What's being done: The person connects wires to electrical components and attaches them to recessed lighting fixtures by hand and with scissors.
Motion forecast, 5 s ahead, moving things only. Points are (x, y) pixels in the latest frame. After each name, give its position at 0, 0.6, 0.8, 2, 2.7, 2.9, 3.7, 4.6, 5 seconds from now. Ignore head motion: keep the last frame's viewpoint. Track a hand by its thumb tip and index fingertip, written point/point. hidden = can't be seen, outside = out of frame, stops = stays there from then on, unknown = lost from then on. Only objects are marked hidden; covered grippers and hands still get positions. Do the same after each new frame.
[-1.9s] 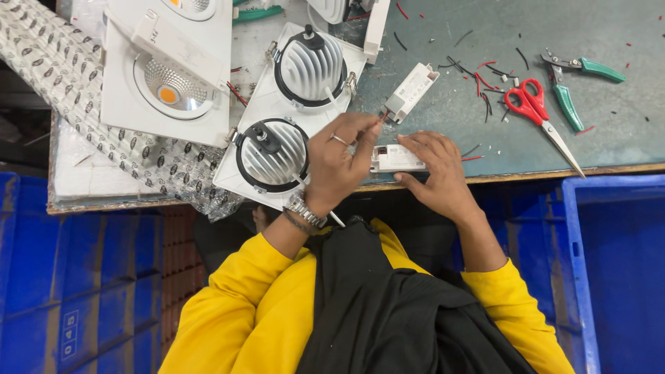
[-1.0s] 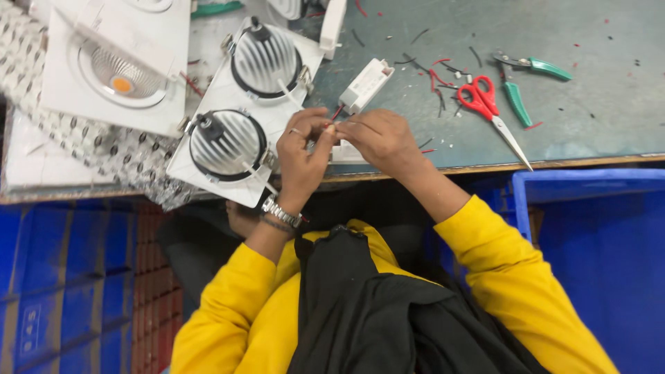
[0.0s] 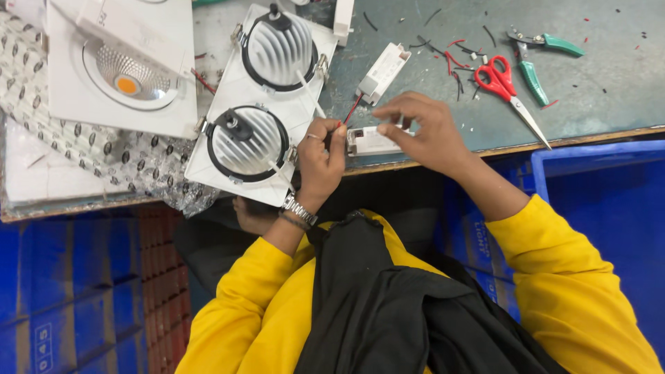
red-handled scissors: (509, 96) (509, 96) (506, 84) (534, 96) (462, 114) (422, 110) (398, 112) (387, 110) (398, 109)
left hand: (342, 129)/(340, 130) (349, 131)/(346, 133) (347, 130)/(344, 134) (353, 140)/(347, 137) (354, 144)/(349, 139) (356, 142)/(350, 139) (355, 142)/(349, 137) (357, 143)/(352, 138) (358, 143)/(354, 142)
right hand: (380, 130)/(377, 114) (452, 86)/(458, 78) (494, 95)/(531, 59) (612, 93)/(565, 72) (559, 94)/(499, 82) (492, 94)/(448, 81) (457, 99)/(421, 86) (434, 113)/(393, 103) (439, 109)/(397, 98)

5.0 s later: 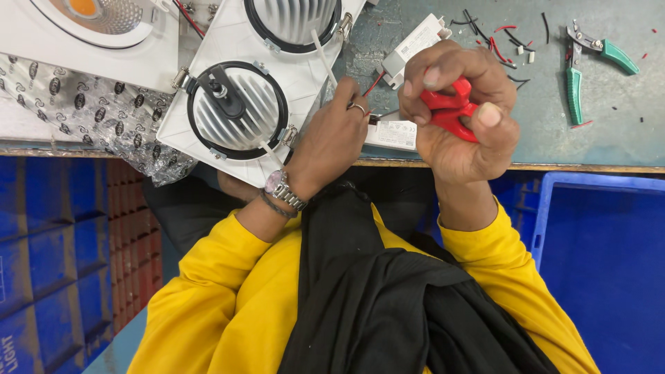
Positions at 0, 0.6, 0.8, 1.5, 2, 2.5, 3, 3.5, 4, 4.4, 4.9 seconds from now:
red-handled scissors: (445, 108) (448, 107) (448, 106) (452, 108) (455, 110) (649, 58) outside (661, 41) (485, 146) (478, 115) (455, 116)
white LED driver with wires: (393, 134) (393, 134) (393, 134) (393, 134) (393, 134) (393, 134) (393, 134) (393, 134) (393, 113) (402, 111) (400, 112)
green-handled wire stripper: (587, 58) (587, 58) (587, 58) (587, 58) (587, 58) (587, 58) (659, 59) outside hidden hidden hidden
left hand: (366, 118)/(361, 115) (366, 119)/(363, 115) (360, 122)/(361, 116) (371, 118)/(366, 115) (374, 120)/(368, 119) (378, 108)/(375, 107) (380, 113)/(380, 110) (387, 110)/(386, 108) (381, 103)/(381, 101) (380, 113)/(378, 105) (373, 110)/(372, 107)
right hand: (488, 110)/(435, 80) (493, 108)/(438, 78) (493, 108)/(437, 83) (495, 111)/(437, 84) (505, 113)/(447, 82) (620, 54)/(637, 49) (626, 96)/(630, 76) (658, 30)/outside (407, 137)/(418, 93) (414, 129)/(415, 88) (409, 129)/(410, 88)

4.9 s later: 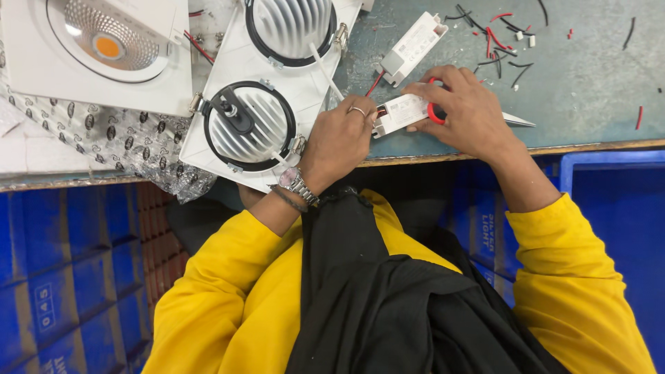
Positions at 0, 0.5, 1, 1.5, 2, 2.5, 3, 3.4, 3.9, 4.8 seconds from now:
red-handled scissors: (457, 112) (454, 112) (455, 112) (458, 115) (425, 113) (411, 109) (504, 51) (427, 116) (423, 110) (453, 106)
white LED driver with wires: (401, 114) (403, 114) (403, 111) (404, 111) (387, 120) (408, 118) (408, 118) (399, 122) (407, 121) (421, 111)
left hand: (372, 117)/(371, 113) (367, 127)/(368, 117) (367, 129)/(368, 118) (373, 124)/(370, 115) (376, 117)/(372, 114) (387, 120)/(381, 118) (380, 117)/(378, 114) (380, 117)/(379, 112) (385, 118)/(383, 114) (388, 122)/(385, 116)
right hand: (412, 130)/(408, 90) (414, 128)/(408, 91) (414, 128)/(408, 90) (416, 131)/(410, 89) (386, 123)/(390, 109) (396, 112)/(396, 108) (480, 54)/(474, 40) (399, 117)/(394, 103) (413, 111)/(412, 105) (420, 132)/(414, 88)

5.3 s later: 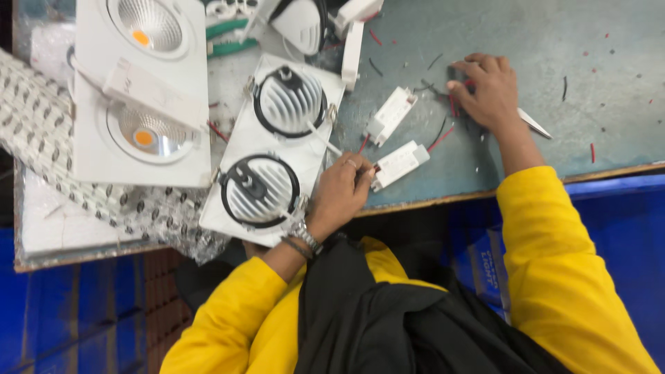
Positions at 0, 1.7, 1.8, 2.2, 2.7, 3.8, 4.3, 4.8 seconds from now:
red-handled scissors: (509, 112) (478, 104) stops
white LED driver with wires: (400, 164) (400, 164) (400, 164) (400, 164) (370, 172) hidden (379, 167) (379, 167)
white twin downlight with orange LEDs and driver: (142, 88) (142, 88) (142, 88) (142, 88) (142, 88) hidden (180, 80) hidden
white twin downlight with finned heat sinks: (296, 21) hidden outside outside stops
left hand: (371, 173)/(368, 172) (342, 170)/(341, 172) (344, 169)/(342, 171) (349, 166)/(342, 166) (352, 170)/(344, 170) (349, 177)/(349, 168) (356, 176)/(355, 176) (353, 180)/(350, 177)

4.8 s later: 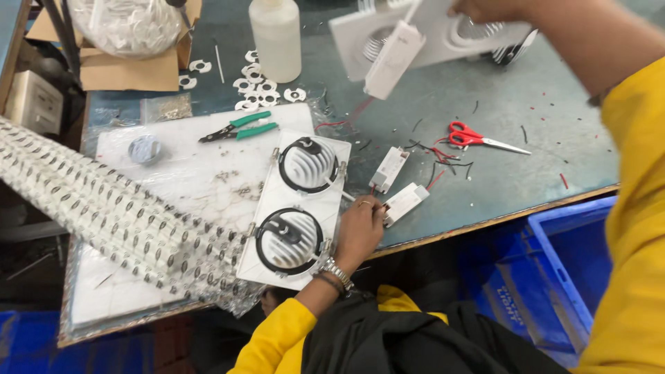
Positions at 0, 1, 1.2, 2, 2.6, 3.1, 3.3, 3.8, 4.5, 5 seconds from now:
white LED driver with wires: (405, 203) (405, 203) (405, 203) (376, 214) (373, 215) (370, 215) (370, 215) (364, 218) (358, 222) (359, 224)
white twin downlight with orange LEDs and driver: hidden hidden outside (466, 45) (466, 45) (466, 45) (466, 45) hidden hidden hidden
left hand: (381, 211)/(378, 209) (373, 203)/(370, 202) (369, 201)/(369, 200) (360, 217)/(354, 217) (360, 219)/(357, 219) (356, 222)/(353, 221) (355, 222)/(351, 222) (354, 227)/(346, 228) (345, 232)/(339, 233) (346, 234)/(340, 233)

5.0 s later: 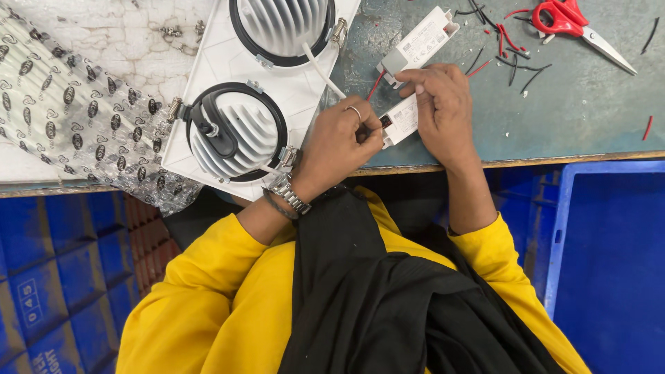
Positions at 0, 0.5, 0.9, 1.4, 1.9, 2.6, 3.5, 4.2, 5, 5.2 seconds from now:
red-handled scissors: (577, 29) (577, 29) (577, 29) (577, 29) (577, 29) (577, 29) (560, 19) outside (541, 119) (537, 116)
white LED driver with wires: (402, 121) (402, 120) (401, 121) (402, 120) (397, 118) (398, 118) (416, 114) stops
right hand: (416, 82)/(401, 75) (415, 83)/(399, 76) (415, 83)/(398, 77) (415, 83)/(399, 77) (417, 81)/(400, 74) (415, 82)/(399, 74) (552, 27)/outside outside (642, 149)/(593, 70) (625, 148)/(580, 67)

